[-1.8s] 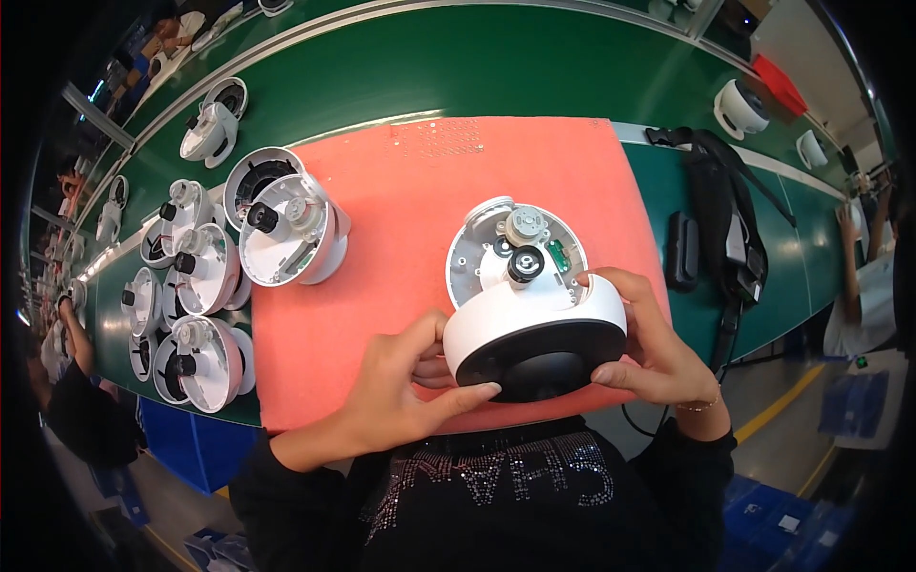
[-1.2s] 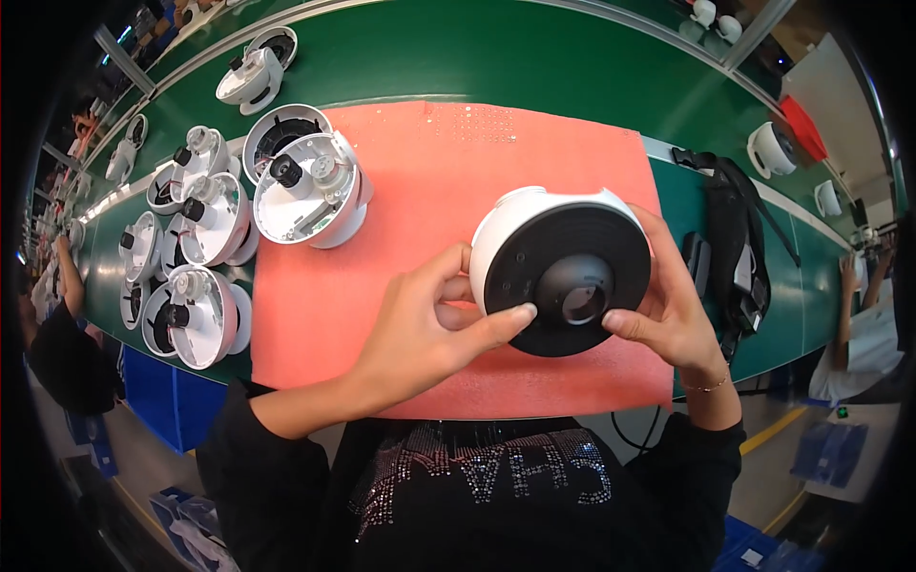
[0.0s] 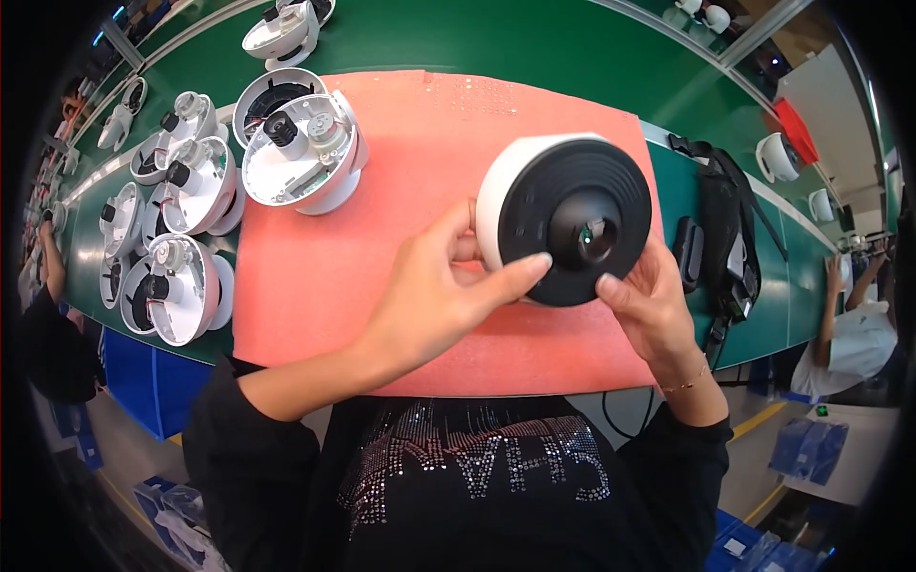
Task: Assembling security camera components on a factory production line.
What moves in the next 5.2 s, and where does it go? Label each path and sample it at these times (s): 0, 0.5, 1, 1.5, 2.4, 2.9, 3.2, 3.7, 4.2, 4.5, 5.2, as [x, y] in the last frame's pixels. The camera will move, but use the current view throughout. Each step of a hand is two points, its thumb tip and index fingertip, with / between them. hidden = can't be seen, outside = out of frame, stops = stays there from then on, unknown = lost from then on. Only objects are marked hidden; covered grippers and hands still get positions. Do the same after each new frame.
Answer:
white dome camera with black face: [564, 220] [549, 273] [546, 267] [546, 262] [543, 236] [549, 239] [547, 231] [546, 239] [558, 186] [566, 185] [545, 134]
left hand: [541, 260]/[519, 227] [492, 354]/[488, 285] [475, 364]/[491, 309] [485, 364]/[490, 309] [486, 249]/[443, 246] [508, 259]/[455, 249] [508, 259]/[457, 252] [520, 256]/[508, 222] [496, 287]/[499, 137] [487, 285]/[501, 140] [524, 181]/[485, 89]
right hand: [596, 286]/[607, 199] [566, 376]/[608, 310] [584, 406]/[601, 305] [607, 369]/[592, 298] [592, 224]/[605, 226] [592, 231]/[605, 211] [580, 270]/[566, 210] [571, 217]/[554, 185] [551, 273]/[605, 137] [554, 282]/[628, 132] [550, 127]/[576, 72]

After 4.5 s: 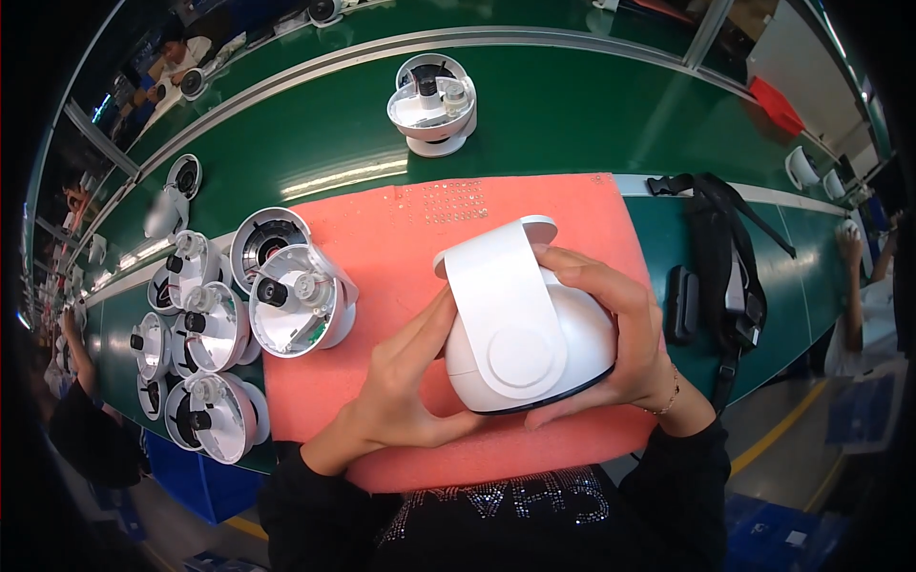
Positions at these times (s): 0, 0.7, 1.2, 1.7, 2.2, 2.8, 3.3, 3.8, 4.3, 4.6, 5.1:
white dome camera with black face: [527, 322] [500, 265] [485, 228] [470, 174] [476, 139] [447, 104] [390, 128] [391, 143] [488, 99] [502, 107] [519, 126]
white dome camera with black face: [432, 106] [432, 106] [432, 106] [432, 106] [432, 106] [432, 106] [432, 106] [432, 106] [432, 106] [432, 106] [637, 94]
left hand: [477, 407]/[462, 285] [492, 317]/[446, 218] [491, 272]/[430, 191] [495, 227]/[424, 168] [519, 204]/[426, 150] [426, 138]/[425, 108] [327, 126]/[370, 85] [342, 132]/[382, 92] [426, 98]/[464, 85] [486, 107]/[451, 100] [505, 119]/[466, 116]
right hand: [524, 413]/[570, 275] [501, 271]/[524, 189] [532, 152]/[512, 163] [585, 96]/[515, 117] [607, 112]/[534, 88] [560, 88]/[506, 73] [415, 201]/[476, 94] [421, 208]/[461, 88] [517, 117]/[525, 90] [630, 106]/[613, 124] [650, 122]/[641, 121]

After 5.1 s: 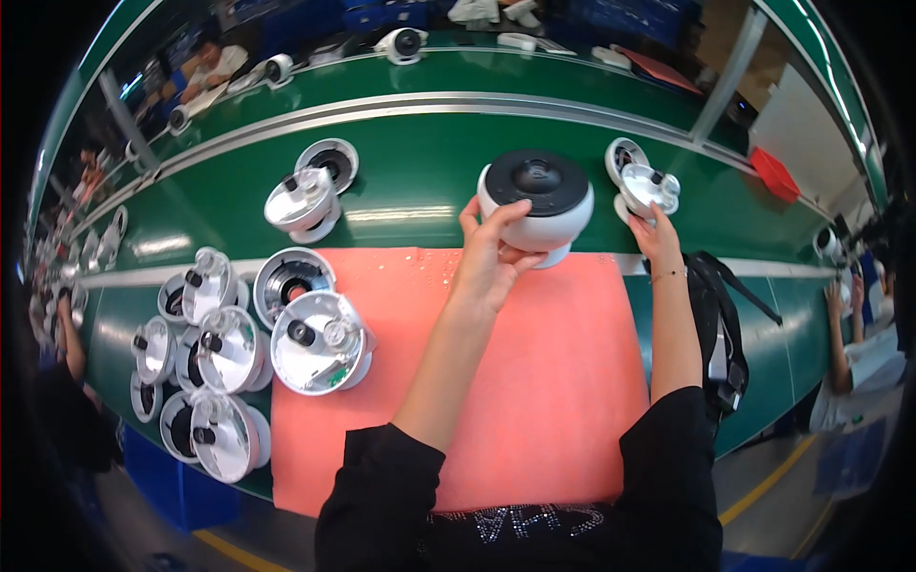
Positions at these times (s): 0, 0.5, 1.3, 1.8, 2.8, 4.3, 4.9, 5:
white dome camera with black face: [535, 203] [116, 472] [143, 408] stops
white dome camera with black face: [644, 184] [595, 193] [471, 337] [471, 445] [460, 452] [530, 430] stops
left hand: [530, 205]/[492, 192] [130, 509]/[125, 448] [128, 454]/[130, 448] [382, 437]/[456, 427] [384, 512]/[401, 417] [495, 505]/[481, 450] [481, 504]/[491, 468] [477, 501]/[488, 468]
right hand: [652, 201]/[644, 199] [660, 198]/[647, 197] [645, 310]/[608, 291] [630, 381]/[579, 340] [433, 429]/[437, 419] [564, 516]/[588, 420] [572, 523]/[571, 467] [578, 511]/[570, 471]

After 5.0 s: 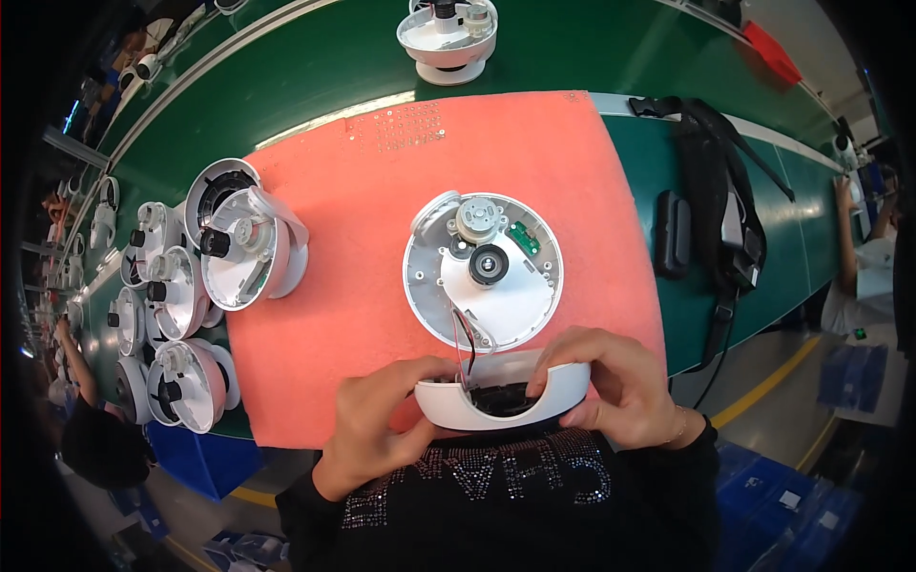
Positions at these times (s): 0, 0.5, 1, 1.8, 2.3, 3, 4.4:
white dome camera with black face: [490, 306] [494, 299] [494, 300] [496, 279] [479, 270] [470, 255] [307, 80]
left hand: [442, 407]/[444, 363] [465, 402]/[438, 350] [459, 383]/[425, 341] [471, 314]/[456, 289] [462, 345]/[403, 328] [454, 314]/[394, 317] [342, 211]/[336, 98]
right hand: [560, 424]/[546, 363] [554, 392]/[541, 315] [555, 370]/[558, 274] [568, 325]/[558, 191] [551, 274]/[561, 234] [515, 280]/[521, 212] [446, 222]/outside

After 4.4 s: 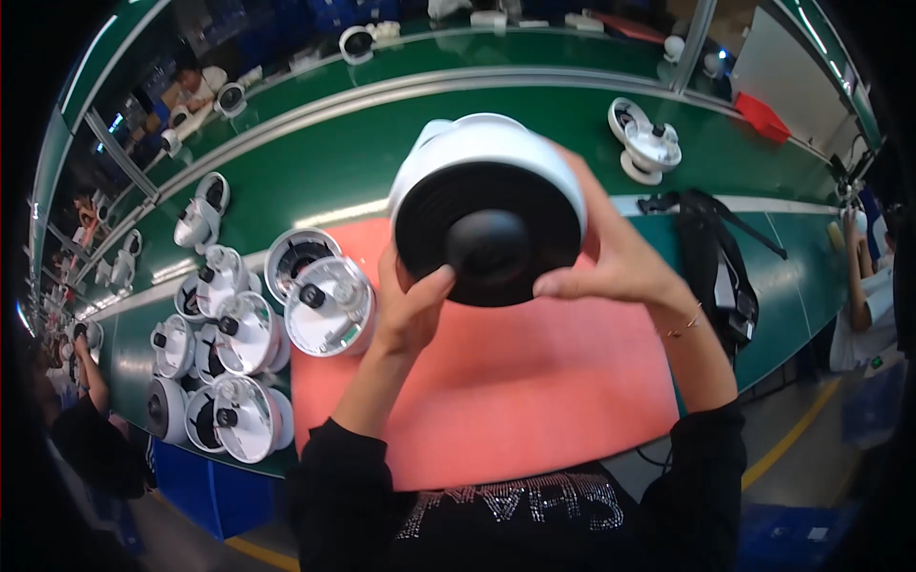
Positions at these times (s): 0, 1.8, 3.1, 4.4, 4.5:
white dome camera with black face: [488, 212] [561, 127] stops
white dome camera with black face: [646, 143] [647, 93] [519, 342] [544, 305] [544, 306]
left hand: [456, 286]/[439, 205] [459, 243]/[495, 234] [463, 407]/[468, 363] [527, 338]/[493, 321] [519, 339]/[481, 328]
right hand: [534, 293]/[532, 145] [689, 119]/[680, 118] [569, 459]/[560, 408] [576, 277]/[566, 256] [572, 277]/[562, 264]

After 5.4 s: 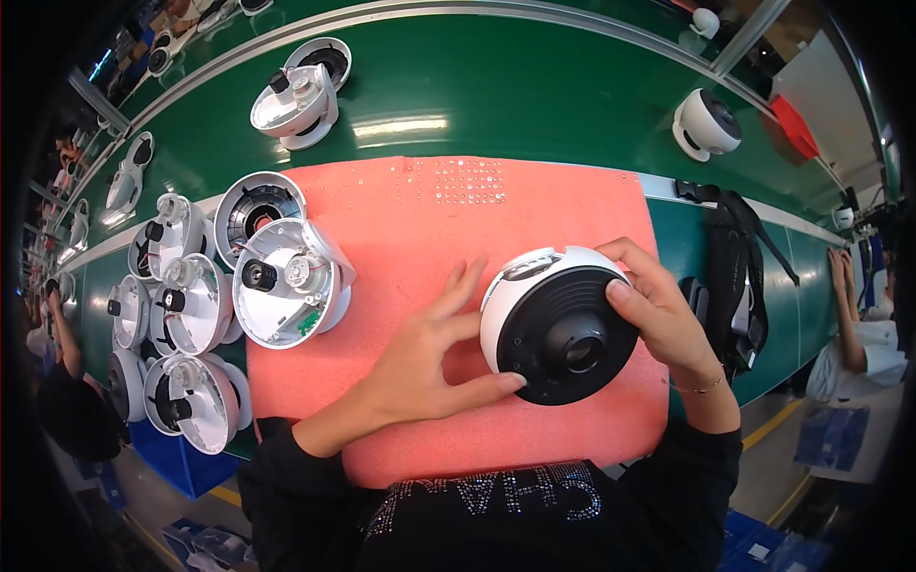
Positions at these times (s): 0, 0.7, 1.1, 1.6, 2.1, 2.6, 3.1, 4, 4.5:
white dome camera with black face: [560, 325] [557, 325] [552, 326] [549, 327] [557, 324] [548, 273] [486, 175] [524, 47] [351, 95]
left hand: [515, 385]/[513, 333] [509, 349]/[450, 339] [511, 348]/[446, 337] [515, 349]/[450, 341] [536, 336]/[530, 299] [531, 349]/[505, 209] [432, 298]/[416, 202] [490, 75]/[477, 44] [351, 90]/[319, 115]
right hand: [603, 289]/[583, 269] [594, 271]/[617, 281] [572, 367]/[580, 303] [567, 364]/[551, 307] [592, 288]/[574, 269] [550, 308]/[583, 203] [569, 357]/[561, 56] [538, 93]/[581, 52] [538, 98]/[546, 114]

